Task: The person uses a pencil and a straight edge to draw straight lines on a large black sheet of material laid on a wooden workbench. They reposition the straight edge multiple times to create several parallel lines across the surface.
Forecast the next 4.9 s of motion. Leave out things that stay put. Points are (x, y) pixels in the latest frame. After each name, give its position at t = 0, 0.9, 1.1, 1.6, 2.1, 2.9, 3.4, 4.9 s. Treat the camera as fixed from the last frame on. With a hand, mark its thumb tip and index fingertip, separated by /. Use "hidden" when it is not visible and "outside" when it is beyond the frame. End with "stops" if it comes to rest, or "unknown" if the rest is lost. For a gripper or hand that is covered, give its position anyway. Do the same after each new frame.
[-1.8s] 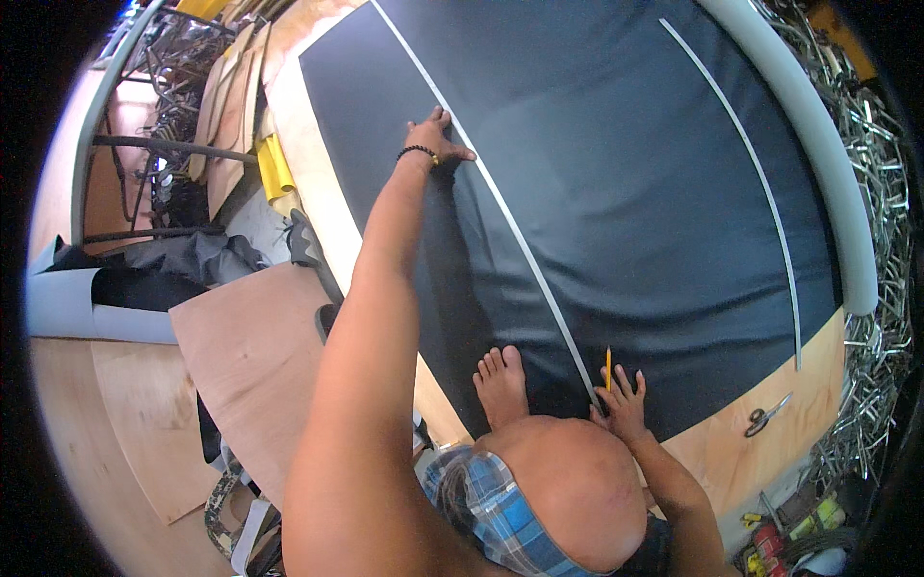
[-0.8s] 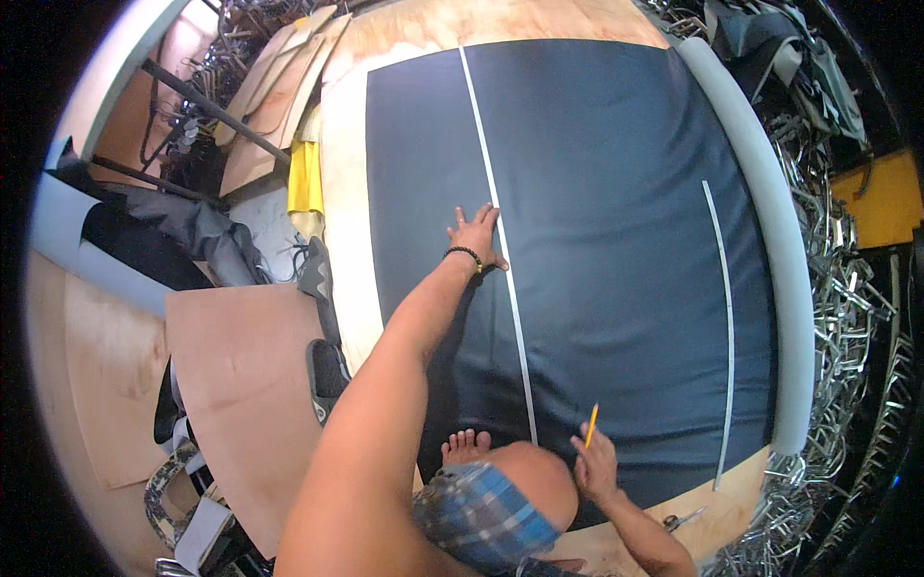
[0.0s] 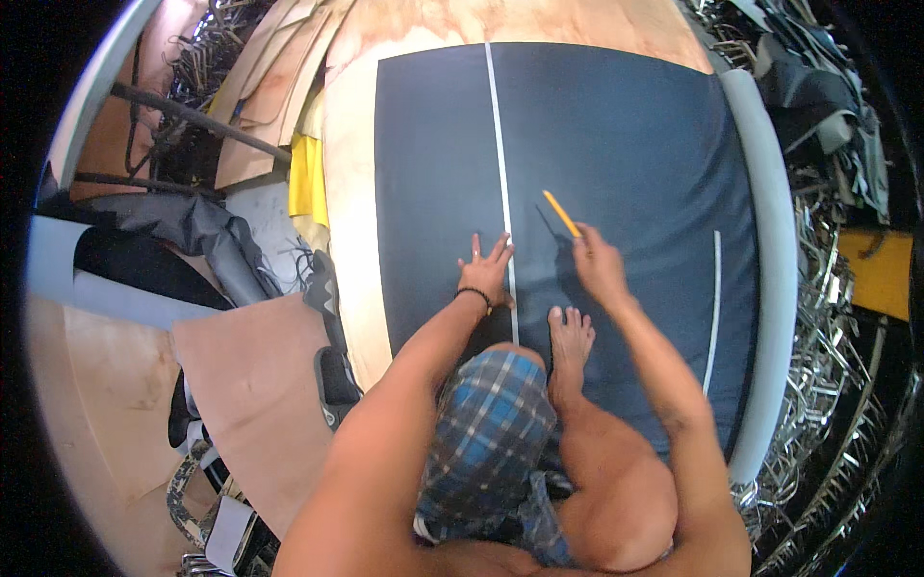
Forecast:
yellow pencil: (563, 215) (505, 133) (498, 82) (498, 69) (589, 262) (538, 391) (511, 350) (554, 406)
long metal straight edge: (511, 281) (505, 260) (507, 261) (508, 256) (510, 252) (512, 270) (508, 271) (521, 256)
right hand: (578, 243)/(580, 224) (511, 160)/(513, 141) (504, 104)/(504, 92) (506, 84)/(505, 81) (605, 297)/(600, 284) (536, 425)/(551, 426) (515, 368)/(529, 367) (549, 413)/(565, 407)

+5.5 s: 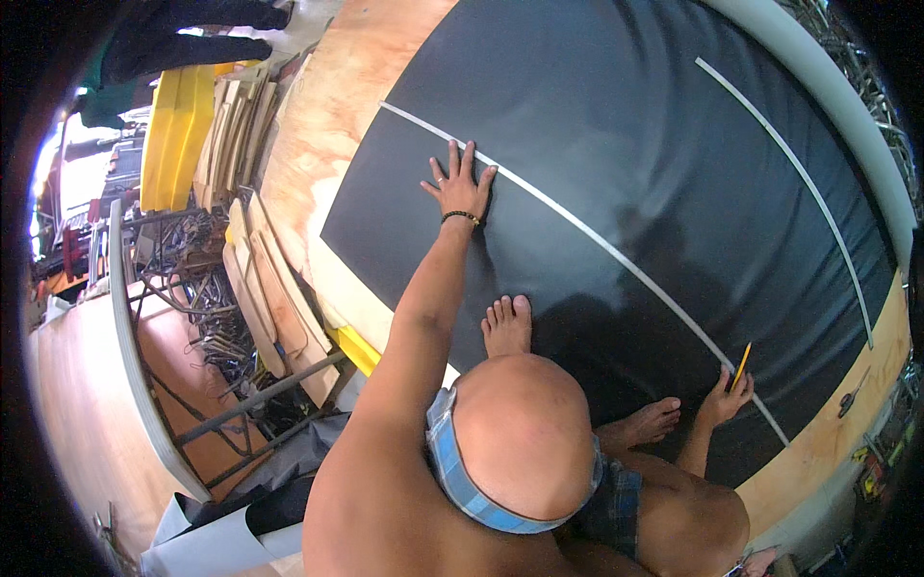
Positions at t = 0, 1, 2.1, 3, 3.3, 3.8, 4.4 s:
yellow pencil: (742, 365) (755, 352) (757, 353) (756, 357) (749, 355) (767, 365) (769, 372)
long metal straight edge: (601, 241) (613, 230) (609, 226) (605, 233) (628, 248) (666, 272) (665, 266)
right hand: (727, 369)/(741, 371) (743, 352)/(758, 353) (742, 351)/(759, 354) (740, 355)/(758, 359) (732, 356)/(753, 357) (755, 372)/(770, 371) (752, 382)/(772, 373)

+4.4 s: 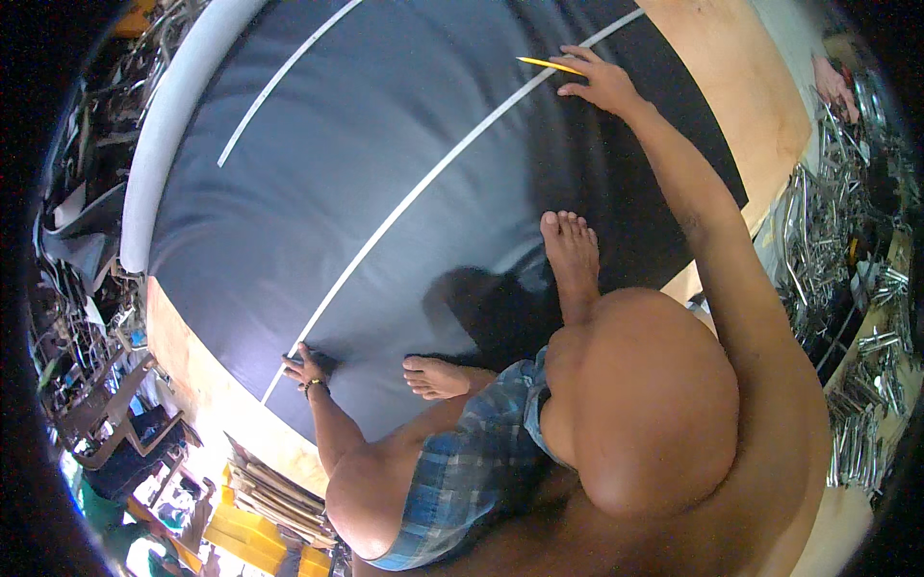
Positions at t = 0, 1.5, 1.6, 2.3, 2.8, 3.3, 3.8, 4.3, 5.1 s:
yellow pencil: (552, 65) (556, 60) (556, 60) (566, 71) (573, 81) (572, 82) (562, 86) (592, 67) (605, 55)
long metal straight edge: (411, 196) (433, 169) (433, 170) (443, 194) (446, 196) (448, 195) (446, 198) (397, 239) (381, 253)
left hand: (301, 342)/(279, 355) (211, 263)/(188, 270) (221, 260)/(199, 266) (295, 353)/(280, 364) (296, 353)/(280, 362) (299, 352)/(284, 360) (301, 351)/(286, 357) (313, 338)/(287, 356) (313, 334)/(296, 357)
right hand: (561, 89)/(553, 59) (582, 106)/(562, 54) (583, 103)/(562, 53) (575, 96)/(579, 74) (581, 96)/(580, 80) (578, 95)/(577, 81) (580, 92)/(586, 86) (596, 73)/(602, 70) (607, 69)/(609, 64)

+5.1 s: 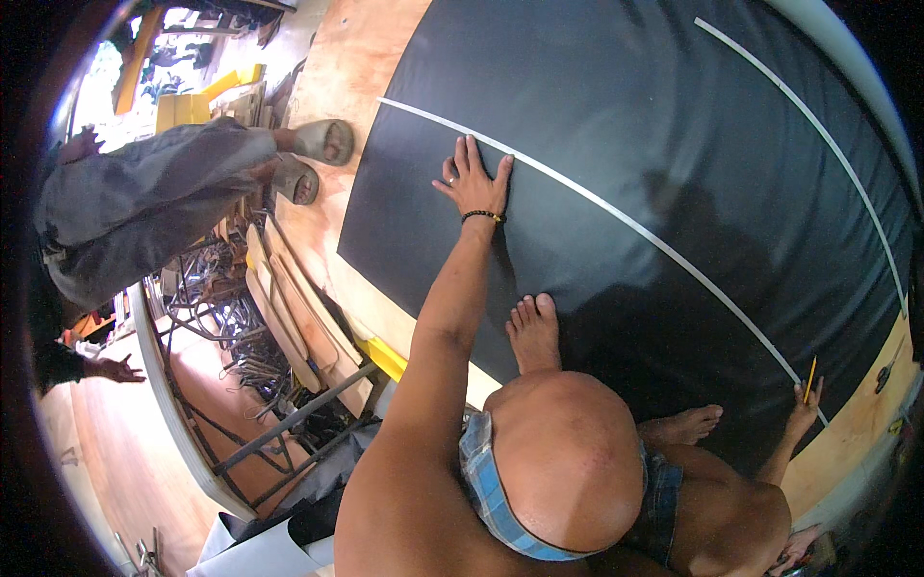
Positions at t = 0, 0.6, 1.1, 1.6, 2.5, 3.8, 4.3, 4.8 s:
yellow pencil: (810, 381) (807, 380) (805, 380) (798, 377) (782, 295) (673, 239) (781, 347) (639, 217)
long metal straight edge: (632, 225) (635, 227) (656, 247) (712, 295) (675, 261) (665, 251) (674, 259) (644, 234)
left hand: (511, 159)/(467, 139) (510, 159)/(466, 137) (565, 209)/(567, 187) (625, 268)/(643, 243) (633, 273)/(654, 250) (631, 270)/(648, 248) (634, 272)/(656, 251) (636, 274)/(642, 254)

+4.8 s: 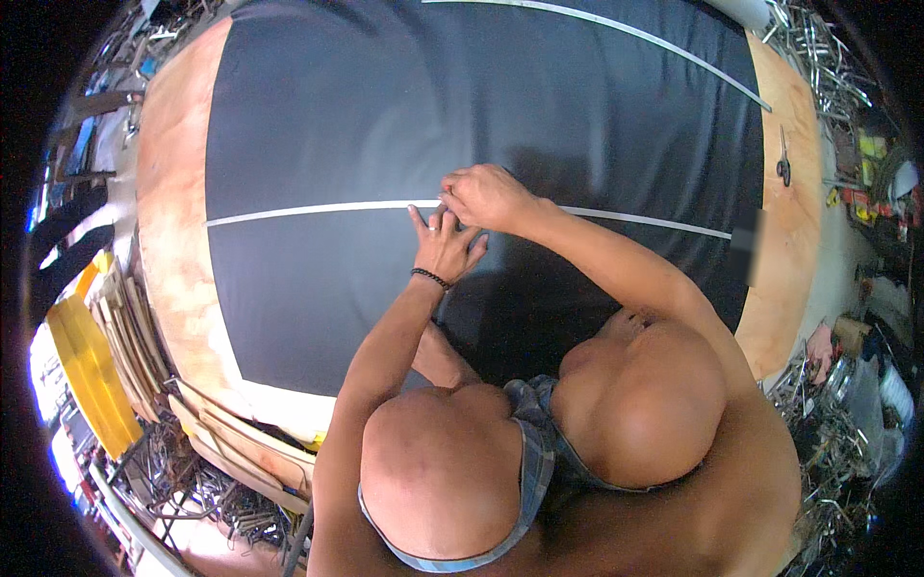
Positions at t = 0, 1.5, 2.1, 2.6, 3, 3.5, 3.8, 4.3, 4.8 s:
yellow pencil: (445, 193) (768, 241) (730, 222) (541, 182) (682, 210) (754, 229) (696, 202) (491, 168) (431, 96)
long metal straight edge: (469, 205) (553, 216) (538, 216) (559, 214) (554, 215) (551, 216) (558, 216) (551, 209) (505, 204)
left hand: (483, 241)/(478, 222) (447, 238)/(454, 212) (451, 240)/(459, 214) (450, 235)/(455, 209) (446, 236)/(451, 210) (443, 235)/(449, 209) (445, 237)/(452, 210) (463, 234)/(469, 207) (475, 235)/(466, 205)
right hand: (448, 201)/(453, 196) (767, 235)/(768, 240) (728, 221)/(732, 223) (547, 195)/(550, 189) (677, 205)/(679, 208) (753, 221)/(755, 227) (695, 217)/(694, 211) (484, 185)/(495, 174) (445, 135)/(460, 123)

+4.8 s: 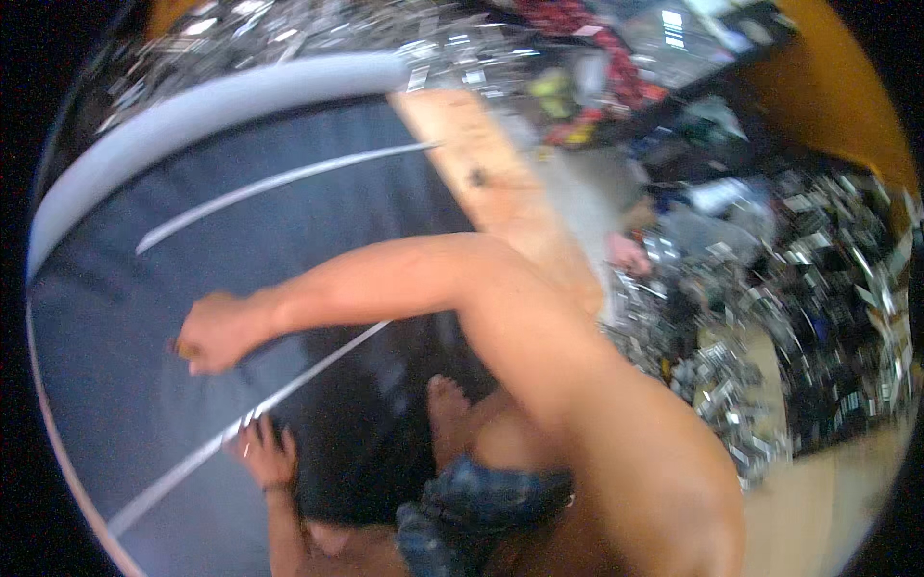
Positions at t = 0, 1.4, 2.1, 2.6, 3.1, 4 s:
yellow pencil: (178, 346) (241, 393) (214, 431) (136, 490) (110, 513) (243, 385)
long metal straight edge: (286, 391) (235, 431) (228, 437) (227, 431) (198, 452) (237, 423)
left hand: (284, 431)/(261, 412) (299, 423)/(282, 401) (308, 425)/(289, 405) (314, 410)/(296, 392) (311, 401)/(287, 378) (299, 420)/(281, 396)
right hand: (203, 373)/(207, 355) (245, 390)/(234, 393) (219, 431)/(208, 435) (140, 493)/(133, 495) (115, 518)/(110, 516) (239, 393)/(242, 386)

